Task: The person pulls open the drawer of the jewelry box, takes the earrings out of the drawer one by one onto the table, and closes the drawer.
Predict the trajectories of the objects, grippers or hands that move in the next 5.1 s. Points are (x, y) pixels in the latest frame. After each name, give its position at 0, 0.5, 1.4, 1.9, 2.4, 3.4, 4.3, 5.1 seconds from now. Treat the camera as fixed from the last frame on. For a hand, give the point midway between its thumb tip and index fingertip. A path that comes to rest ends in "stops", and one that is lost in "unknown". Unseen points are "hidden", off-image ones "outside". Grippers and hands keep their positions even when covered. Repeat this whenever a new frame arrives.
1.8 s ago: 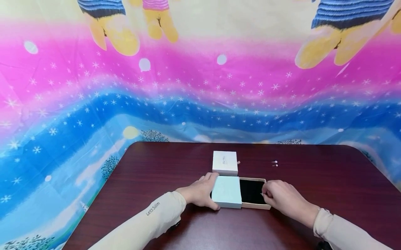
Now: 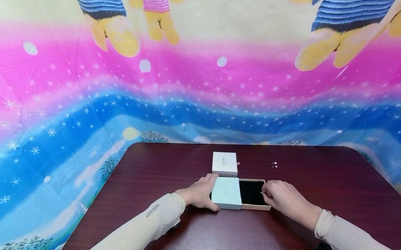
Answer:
small silver stud earring: (262, 193) (263, 191) (267, 189) (268, 188) (272, 186) (278, 185) (282, 187) (283, 191)
right hand: (270, 197) (270, 196) (274, 193) (276, 192) (278, 190) (284, 188) (287, 190) (290, 194)

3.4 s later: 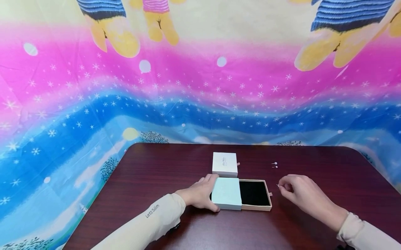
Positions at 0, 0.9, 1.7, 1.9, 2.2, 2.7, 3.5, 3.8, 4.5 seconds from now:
small silver stud earring: (278, 185) (282, 187) (283, 191) (284, 192) (283, 194) (283, 195) stops
right hand: (284, 188) (287, 190) (291, 194) (290, 196) (290, 197) stops

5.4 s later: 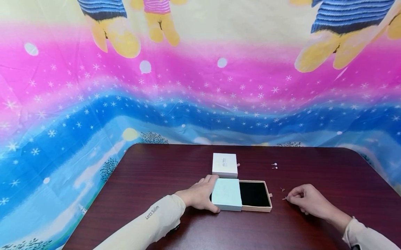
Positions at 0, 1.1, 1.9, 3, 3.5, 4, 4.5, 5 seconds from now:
right hand: (289, 200) (290, 198) (285, 196) (279, 197) (274, 196) (272, 197) stops

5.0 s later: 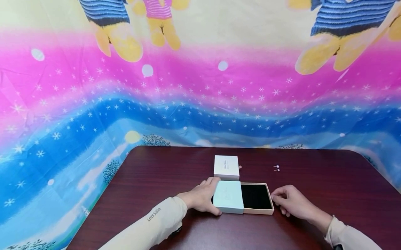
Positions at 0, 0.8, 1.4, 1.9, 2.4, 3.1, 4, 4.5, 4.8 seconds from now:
right hand: (273, 200) (274, 201) (273, 200) (271, 200) (270, 200) (269, 200) (267, 200) stops

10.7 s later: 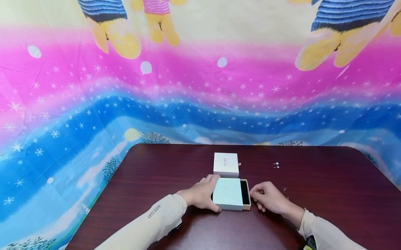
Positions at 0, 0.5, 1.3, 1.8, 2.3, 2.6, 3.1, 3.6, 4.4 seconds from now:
right hand: (252, 197) (252, 197) (250, 197) (248, 197) (247, 196) (246, 196) stops

